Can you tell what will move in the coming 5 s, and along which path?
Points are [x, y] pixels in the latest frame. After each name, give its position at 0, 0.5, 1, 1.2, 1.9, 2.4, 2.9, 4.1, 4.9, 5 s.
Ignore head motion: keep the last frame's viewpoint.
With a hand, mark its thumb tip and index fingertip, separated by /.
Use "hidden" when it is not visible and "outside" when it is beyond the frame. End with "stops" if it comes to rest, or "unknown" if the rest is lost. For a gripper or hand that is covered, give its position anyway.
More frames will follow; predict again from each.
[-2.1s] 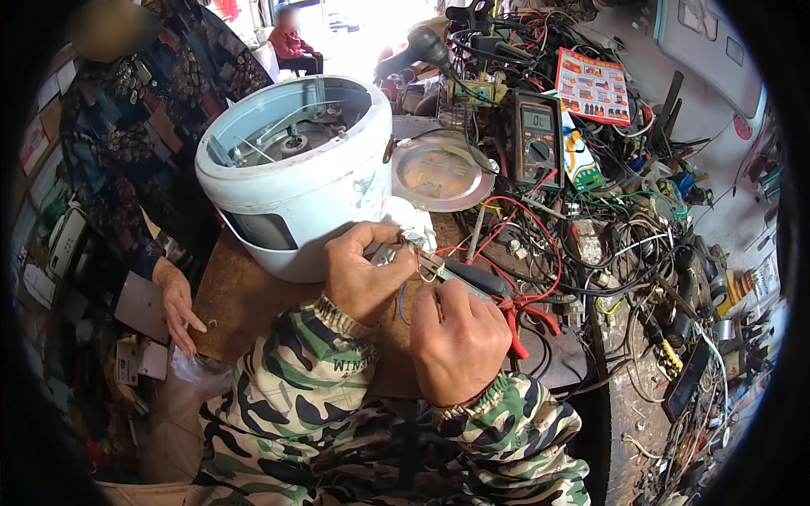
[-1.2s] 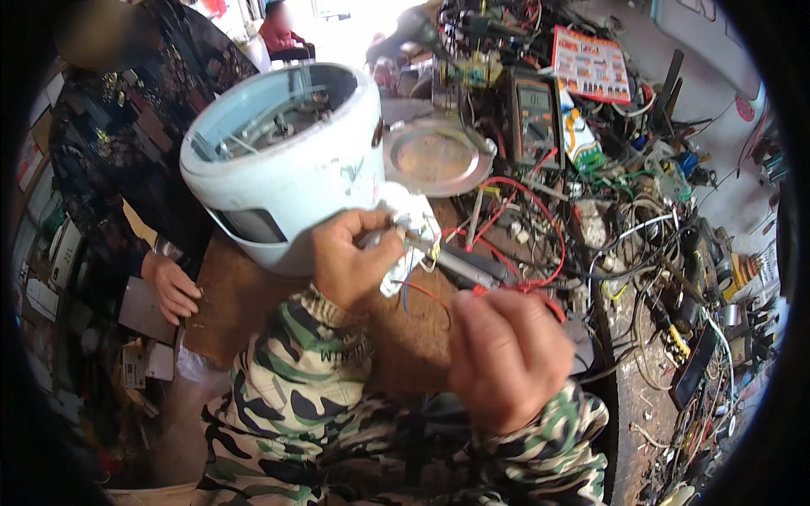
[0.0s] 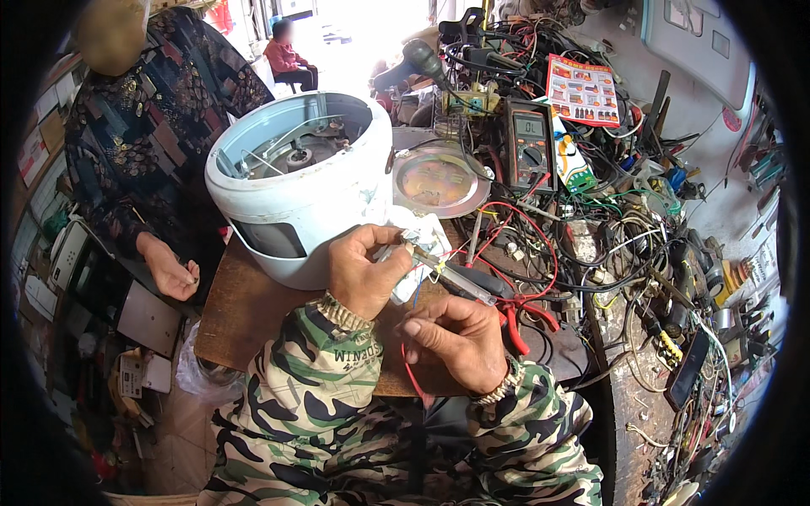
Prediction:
white switch panel with metal lever and wires: [427, 257] [430, 261] [434, 266] [434, 267] [434, 274] [422, 277] [423, 289] [418, 288] [434, 288] [436, 289]
left hand: [409, 248]/[405, 240] [407, 254]/[407, 238] [406, 257]/[409, 238] [405, 258]/[409, 240] [408, 264]/[412, 245] [396, 254]/[404, 244] [408, 265]/[414, 255] [405, 262]/[408, 258] [423, 262]/[423, 258] [424, 262]/[423, 259]
right hand: [411, 326]/[408, 325] [421, 284]/[415, 287] [424, 281]/[415, 281] [423, 281]/[417, 281] [415, 285]/[408, 281] [437, 372]/[439, 368] [433, 259]/[432, 252] [430, 261]/[422, 246] [439, 265]/[428, 247] [439, 263]/[428, 247]

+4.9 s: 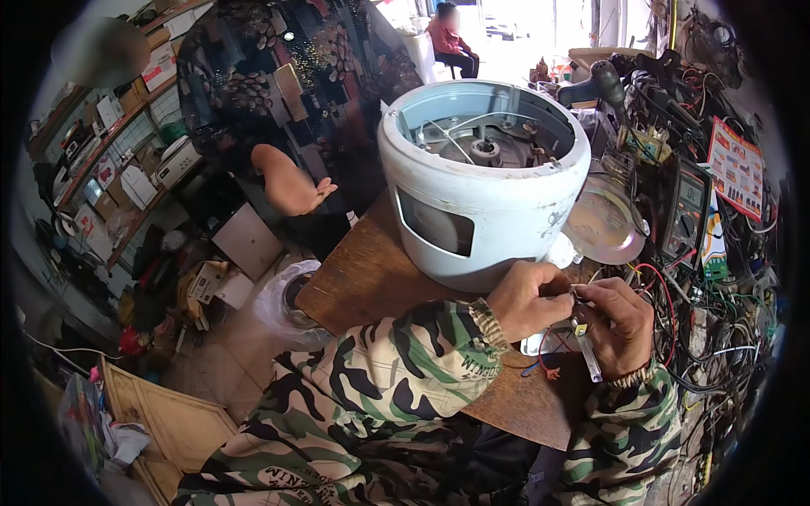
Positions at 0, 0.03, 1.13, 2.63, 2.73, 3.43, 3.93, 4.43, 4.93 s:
left hand: [571, 302]/[569, 296] [571, 302]/[569, 297] [561, 299]/[561, 295] [556, 303]/[558, 300] stops
right hand: [585, 311]/[584, 289] [586, 309]/[584, 289] [578, 302]/[574, 296] stops

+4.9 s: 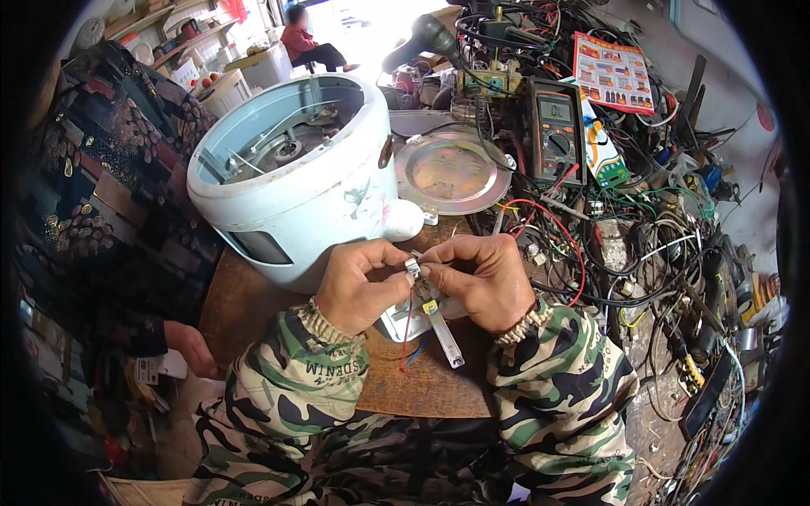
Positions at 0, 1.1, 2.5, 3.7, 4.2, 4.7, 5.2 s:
white switch panel with metal lever and wires: [421, 305] [385, 302] [396, 305] [419, 307] stops
black-handled nut driver: hidden [470, 290] [503, 265] hidden hidden hidden hidden
left hand: [410, 279]/[415, 269] [364, 284]/[369, 273] [377, 285]/[382, 273] [403, 282]/[406, 271] [403, 282]/[408, 270] [403, 280]/[404, 272] [399, 277]/[400, 271]
right hand: [428, 270]/[425, 267] [470, 265]/[472, 255] [490, 298]/[483, 292] [418, 282]/[417, 275] [421, 278]/[421, 278] [423, 280]/[421, 276] [427, 282]/[420, 270]

